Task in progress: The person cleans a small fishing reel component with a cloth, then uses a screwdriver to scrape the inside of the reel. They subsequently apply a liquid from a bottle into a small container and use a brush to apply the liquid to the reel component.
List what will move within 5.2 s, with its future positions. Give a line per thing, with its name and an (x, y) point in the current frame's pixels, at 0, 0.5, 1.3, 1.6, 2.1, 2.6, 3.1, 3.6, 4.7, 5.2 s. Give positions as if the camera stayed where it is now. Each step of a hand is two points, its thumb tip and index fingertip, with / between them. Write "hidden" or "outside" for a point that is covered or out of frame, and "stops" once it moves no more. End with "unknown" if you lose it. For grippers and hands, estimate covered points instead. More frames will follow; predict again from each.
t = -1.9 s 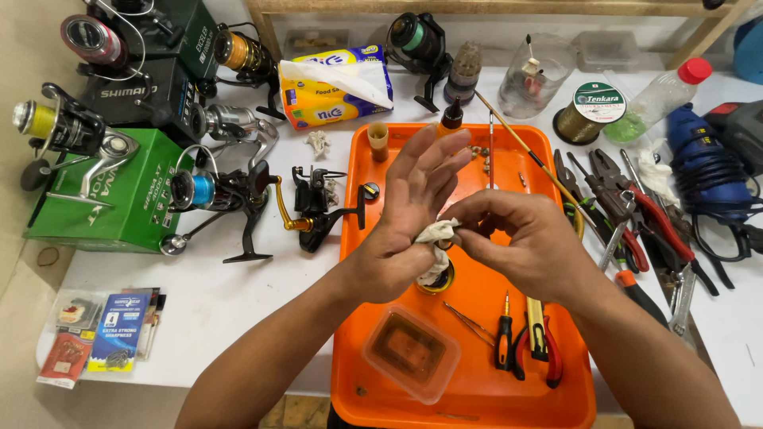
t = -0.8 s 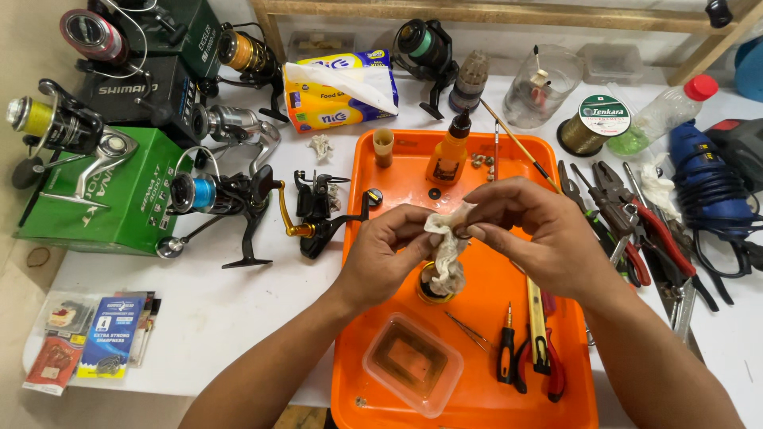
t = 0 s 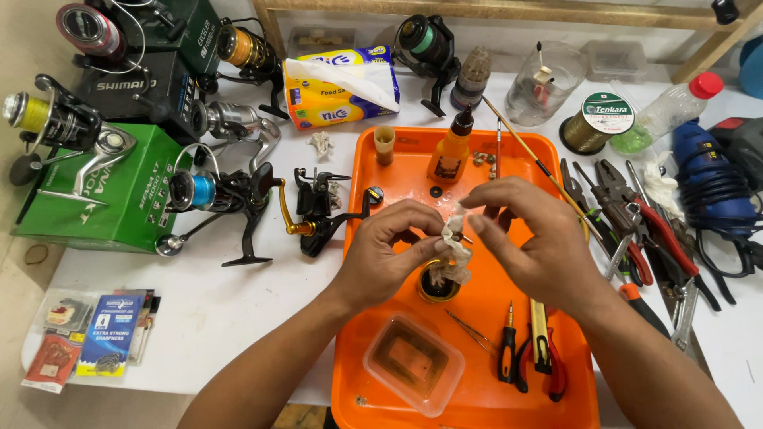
crumpled white cloth: (451, 254) (447, 266) (446, 283) (445, 283) (450, 278) (446, 270) (451, 274) (447, 283) (450, 279) (446, 277)
small dark ring washer: (459, 237) (452, 242) hidden hidden hidden (451, 255) hidden hidden hidden hidden
left hand: (448, 241)/(447, 233) (446, 248)/(443, 239) (446, 260)/(445, 258) (458, 275)/(441, 266) (451, 260)/(446, 267) (436, 253)/(439, 236) (450, 266)/(449, 254) (450, 265)/(453, 260) (450, 262)/(451, 264) (451, 259)/(447, 251)
right hand: (470, 216)/(462, 199) (463, 246)/(457, 235) (459, 265)/(465, 265) (457, 266)/(466, 269) (459, 271)/(462, 270) (463, 260)/(464, 259) (460, 269)/(465, 268) (464, 277)/(469, 274) (459, 278)/(470, 274) (463, 258)/(465, 263)

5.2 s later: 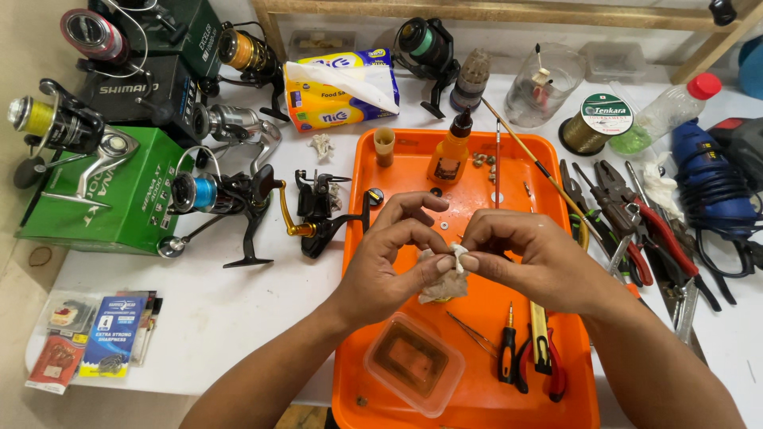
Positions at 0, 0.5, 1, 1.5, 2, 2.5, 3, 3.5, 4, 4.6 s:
crumpled white cloth: (445, 278) (450, 268) (451, 273) (449, 270) (444, 258) (451, 242) (456, 258) (464, 273) (454, 274) (455, 267)
left hand: (449, 260)/(446, 251) (454, 264)/(449, 259) (447, 255)/(450, 256) (456, 273)/(451, 270) (450, 258)/(451, 257) (453, 261)/(451, 257) (454, 260)/(453, 255) (455, 264)/(451, 258) (448, 257)/(449, 258) (455, 265)/(452, 267)
right hand: (462, 258)/(463, 264) (458, 266)/(461, 266) (462, 274)/(469, 272) (460, 270)/(465, 271) (464, 265)/(470, 265) (474, 245)/(475, 243) (472, 255)/(467, 246) (463, 268)/(461, 262) (460, 273)/(463, 268) (461, 264)/(459, 259)

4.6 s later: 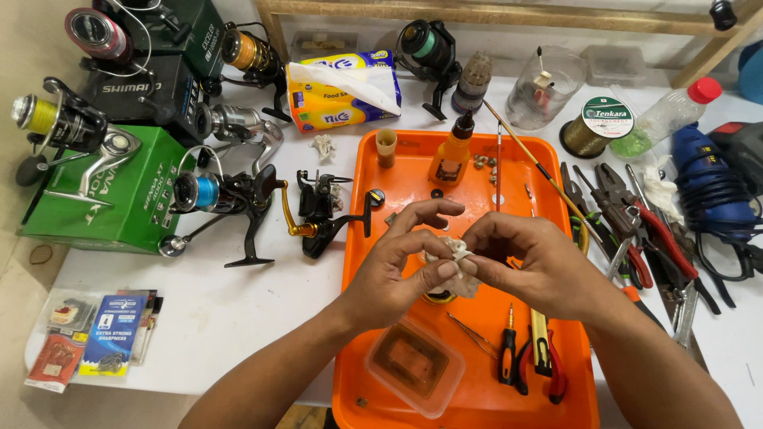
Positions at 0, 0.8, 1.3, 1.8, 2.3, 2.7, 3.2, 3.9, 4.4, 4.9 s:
crumpled white cloth: (457, 268) (455, 271) (452, 253) (466, 273) (468, 278) (466, 279) (472, 292) (476, 296) (466, 277) (473, 292)
small dark ring washer: hidden (445, 251) hidden hidden hidden (456, 270) hidden hidden hidden hidden
left hand: (457, 266)/(454, 268) (434, 249)/(442, 253) (450, 263)/(458, 260) (457, 268)/(455, 267) (454, 268)/(456, 265) (451, 270)/(456, 267) (466, 295)/(459, 288) (457, 289)/(454, 288) (455, 270)/(458, 271) (465, 287)/(463, 277)
right hand: (463, 265)/(460, 260) (468, 262)/(467, 258) (460, 266)/(457, 246) (474, 262)/(474, 272) (466, 273)/(476, 283) (469, 282)/(475, 287) (469, 284)/(474, 290) (469, 286)/(479, 294) (470, 283)/(479, 283) (475, 285)/(481, 288)

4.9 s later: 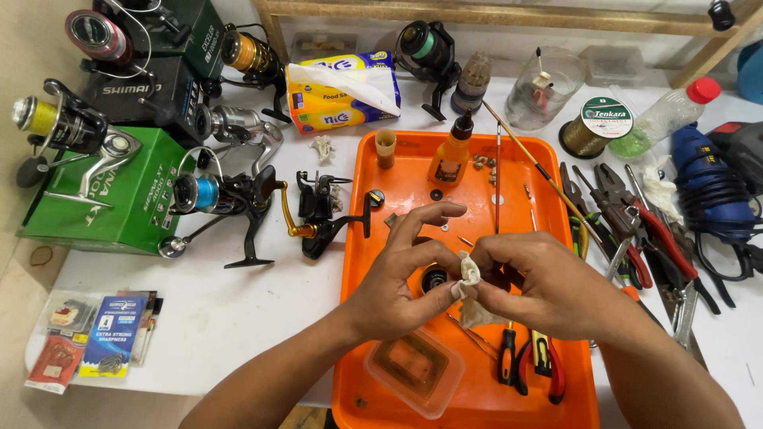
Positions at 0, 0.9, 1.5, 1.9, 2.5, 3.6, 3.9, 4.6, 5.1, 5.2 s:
crumpled white cloth: (472, 292) (480, 262) (468, 283) (474, 286) (441, 292) (379, 306) (367, 332) stops
small dark ring washer: hidden (457, 263) hidden hidden (386, 216) hidden hidden (442, 258) (469, 242) (471, 241)
left hand: (464, 287)/(461, 277) (450, 269)/(449, 268) (458, 284)/(460, 287) (453, 280)/(454, 286) (373, 208)/(380, 213) (385, 287)/(382, 283) (384, 282)/(383, 280) (439, 267)/(439, 258) (416, 248)/(419, 237) (426, 252)/(421, 248)
right hand: (474, 286)/(480, 288) (492, 265)/(495, 266) (478, 284)/(483, 285) (472, 290)/(489, 287) (461, 272)/(451, 264) unknown

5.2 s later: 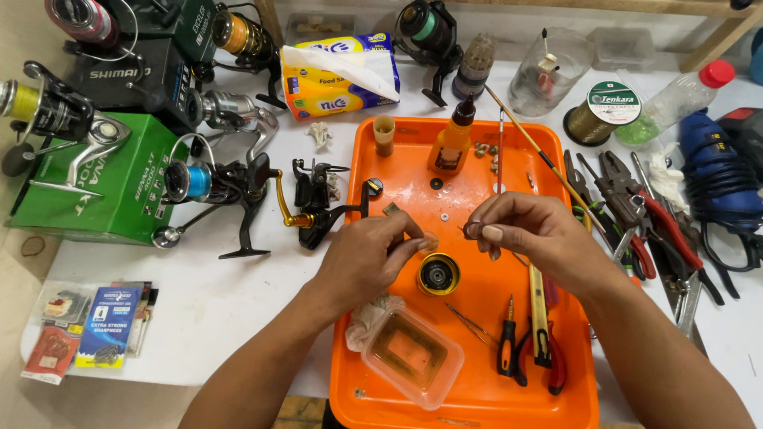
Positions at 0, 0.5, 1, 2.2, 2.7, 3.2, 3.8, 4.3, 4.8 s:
small dark ring washer: (472, 230) (449, 243) (444, 245) (472, 249) (454, 264) hidden hidden hidden hidden
black and gold reel spool: (438, 274) (438, 274) (438, 274) (437, 269) (442, 268) (447, 274) (451, 277) (447, 263) (453, 269)
left hand: (425, 241)/(420, 237) (441, 255)/(441, 241) (441, 249)/(432, 259) (436, 293)/(440, 245) (458, 294)/(442, 244) (462, 294)/(447, 248) (464, 295)/(450, 252) (454, 288)/(453, 236) (461, 287)/(464, 240)
right hand: (486, 230)/(482, 232) (462, 249)/(459, 250) (457, 247)/(458, 249) (480, 257)/(480, 254) (464, 268)/(458, 262) (458, 281)/(456, 273) (460, 280)/(453, 274) (479, 262)/(491, 242) (463, 265)/(475, 241)

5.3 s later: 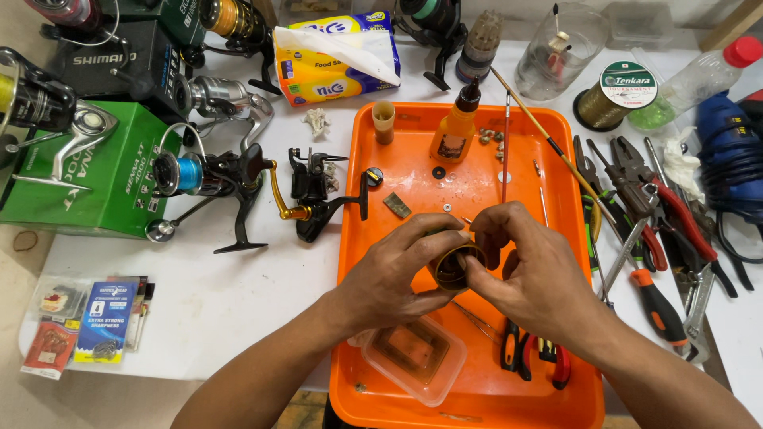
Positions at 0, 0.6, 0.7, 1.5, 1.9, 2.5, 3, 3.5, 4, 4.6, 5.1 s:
black and gold reel spool: (455, 266) (450, 254) (450, 253) (418, 226) (402, 216) (395, 213) (401, 219) (409, 234) (418, 249) (415, 246) (408, 236)
metal tweezers: (477, 321) (477, 321) (477, 321) (477, 321) (477, 321) (477, 321) (468, 303) (538, 262) (528, 249) (528, 242) (477, 274)
left hand: (465, 284)/(468, 236) (459, 283)/(455, 224) (458, 283)/(454, 225) (434, 256)/(419, 199) (414, 236)/(406, 194) (408, 232)/(398, 182) (404, 234)/(407, 189) (406, 242)/(419, 209) (411, 256)/(431, 219) (412, 251)/(428, 217) (409, 237)/(419, 206)
right hand: (467, 260)/(479, 238) (466, 265)/(475, 235) (467, 265)/(475, 236) (524, 194)/(532, 180) (537, 191)/(543, 181) (481, 299)/(486, 293) (473, 307)/(477, 302) (537, 243)/(514, 255) (517, 256)/(504, 251) (509, 245)/(511, 239) (493, 258)/(516, 260)

